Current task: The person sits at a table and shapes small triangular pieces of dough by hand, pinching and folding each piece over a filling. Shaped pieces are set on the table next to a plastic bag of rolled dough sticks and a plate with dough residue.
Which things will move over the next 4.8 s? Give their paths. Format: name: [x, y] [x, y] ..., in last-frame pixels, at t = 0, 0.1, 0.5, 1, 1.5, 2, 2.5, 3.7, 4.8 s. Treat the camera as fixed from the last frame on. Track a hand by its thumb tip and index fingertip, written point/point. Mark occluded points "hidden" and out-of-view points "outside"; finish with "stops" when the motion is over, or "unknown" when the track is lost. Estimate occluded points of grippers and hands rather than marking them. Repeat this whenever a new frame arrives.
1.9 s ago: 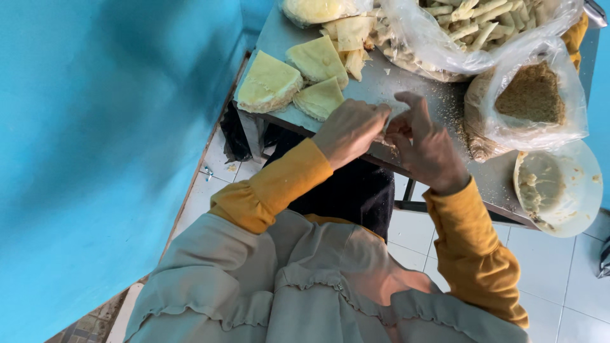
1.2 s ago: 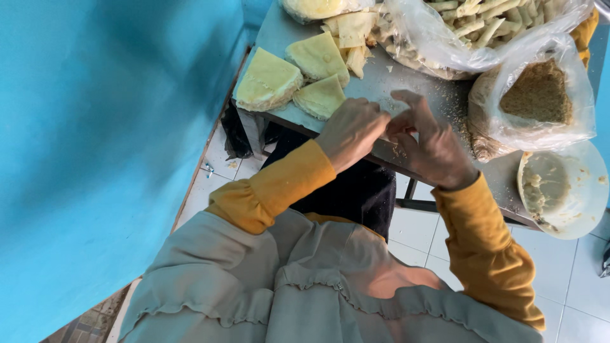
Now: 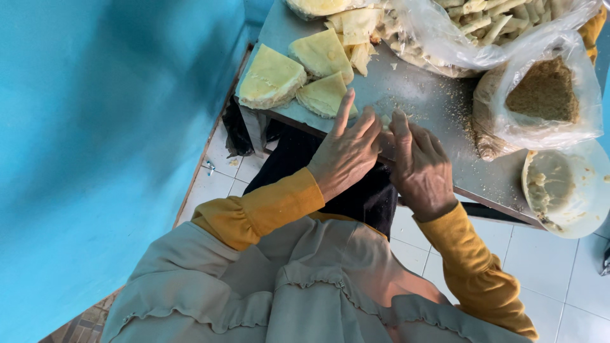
triangular dough wrapper: [386, 123] [387, 128] [388, 121] [389, 111] hidden hidden hidden hidden hidden
triangular dough wrapper: hidden hidden hidden hidden hidden [328, 88] [399, 89] [379, 137] [354, 128]
left hand: [369, 148]/[362, 138] [372, 144]/[366, 130] [386, 147]/[381, 109] [346, 116]/[356, 88] [319, 103]/[331, 82] [331, 126]/[336, 116] [356, 115]/[361, 99] [367, 134]/[368, 121] [336, 118]/[345, 111]
right hand: [387, 146]/[400, 112] [392, 142]/[398, 107] [374, 151]/[388, 108] [425, 108]/[424, 71] [415, 71]/[397, 48] [345, 101]/[348, 61] [413, 98]/[430, 66] [401, 131]/[423, 106] [396, 84]/[416, 50]

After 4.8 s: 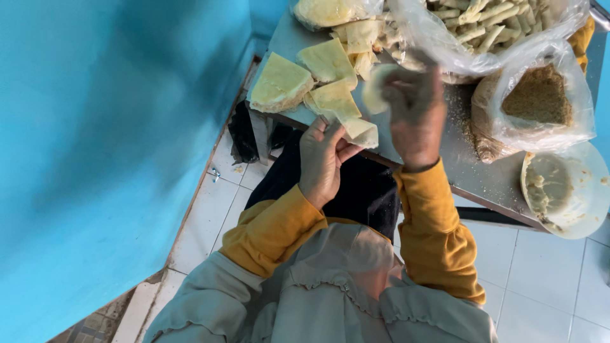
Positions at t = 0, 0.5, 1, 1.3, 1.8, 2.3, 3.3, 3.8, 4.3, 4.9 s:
triangular dough wrapper: [357, 131] [378, 141] [393, 144] stops
thin dough wrapper piece: [378, 89] [352, 88] stops
left hand: [340, 121]/[349, 115] [371, 133]/[376, 128] [377, 162]/[380, 149] [379, 164]/[387, 147] [374, 160]/[383, 143] [375, 160]/[382, 146] [373, 162]/[379, 146] [373, 146]/[372, 134] [373, 146]/[366, 135] [379, 142]/[373, 138]
right hand: [397, 89]/[416, 57] [401, 136]/[415, 104] [492, 199]/[504, 175] [514, 210]/[541, 181] [515, 205]/[537, 196] [437, 156]/[413, 136] [534, 99]/[532, 89] [523, 92]/[563, 69] [398, 138]/[411, 115] [422, 146]/[428, 127]

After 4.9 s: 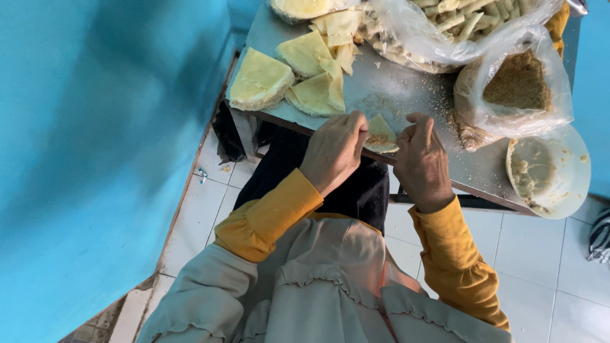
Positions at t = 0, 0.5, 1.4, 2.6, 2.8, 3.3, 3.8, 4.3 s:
triangular dough wrapper: [380, 136] [380, 133] [379, 124] [380, 114] [380, 112] hidden hidden hidden
left hand: [365, 135]/[358, 131] [358, 155]/[374, 139] [370, 147]/[372, 136] [367, 138]/[355, 128] [368, 125]/[360, 91] [326, 122]/[318, 105] [324, 118]/[316, 103] [322, 117]/[315, 103]
right hand: [408, 138]/[412, 118] [404, 135]/[405, 106] [390, 138]/[392, 109] [376, 139]/[387, 104] [407, 119]/[407, 71] [445, 36]/outside [360, 55]/[378, 11] [349, 56]/[363, 9]

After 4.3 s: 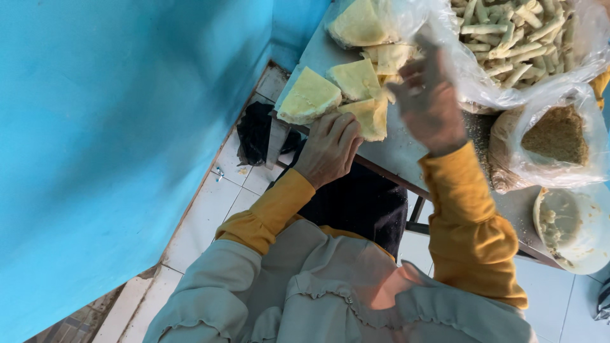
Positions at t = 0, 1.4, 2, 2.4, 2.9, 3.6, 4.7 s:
triangular dough wrapper: hidden [364, 120] [361, 112] [413, 107] [407, 163] stops
bunch of torn dough scraps: [391, 63] [393, 76] stops
left hand: [361, 139]/[357, 126] [359, 139]/[356, 126] [346, 134]/[350, 127] [357, 138]/[357, 131] [387, 179]/[394, 161] [391, 177]/[396, 165] [393, 177]/[396, 165]
right hand: [395, 86]/[418, 45] [438, 61]/[444, 43] [373, 119]/[380, 99] [435, 101]/[444, 78] [446, 188]/[456, 169] [529, 246]/[538, 231] [533, 245]/[544, 246]

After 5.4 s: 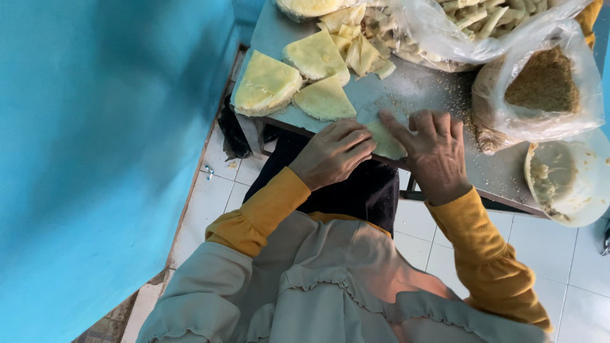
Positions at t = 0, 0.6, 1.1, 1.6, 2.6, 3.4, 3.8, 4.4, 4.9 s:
left hand: [368, 158]/[371, 146] [370, 157]/[371, 146] [370, 157]/[372, 144] [366, 140]/[357, 129] [367, 141]/[369, 135] [368, 144]/[375, 139] [372, 134]/[376, 126] [380, 125]/[374, 120] [366, 131]/[370, 123]
right hand: [380, 157]/[383, 115] [486, 137]/[452, 126] [509, 81]/[531, 60] [543, 72]/[572, 53] [411, 144]/[416, 126] [379, 165]/[400, 109] [386, 138]/[390, 83] [384, 133]/[396, 78] [395, 130]/[405, 99]

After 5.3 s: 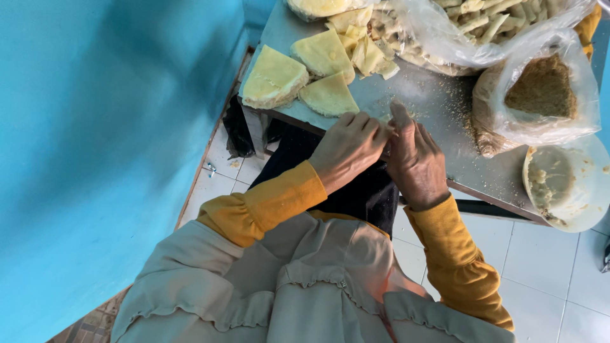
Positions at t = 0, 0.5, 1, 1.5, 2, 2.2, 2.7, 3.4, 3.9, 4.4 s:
triangular dough wrapper: [389, 127] [389, 111] hidden hidden hidden hidden hidden hidden hidden hidden
triangular dough wrapper: hidden hidden [338, 100] [332, 89] [418, 61] [371, 131] [385, 136] [389, 133] stops
left hand: [372, 144]/[371, 132] [393, 121]/[385, 75] [319, 95]/[333, 70] [325, 107]/[329, 96] [341, 115]/[344, 86] [354, 136]/[356, 108] [369, 145]/[368, 140] [372, 139]/[372, 131] stops
right hand: [389, 135]/[399, 104] [387, 145]/[396, 92] [506, 28]/outside [353, 94]/[358, 70] [464, 58]/[480, 35] [392, 134]/[396, 117] [526, 216]/[544, 197] [516, 205]/[528, 189] [519, 206]/[533, 203] [528, 208]/[531, 208]

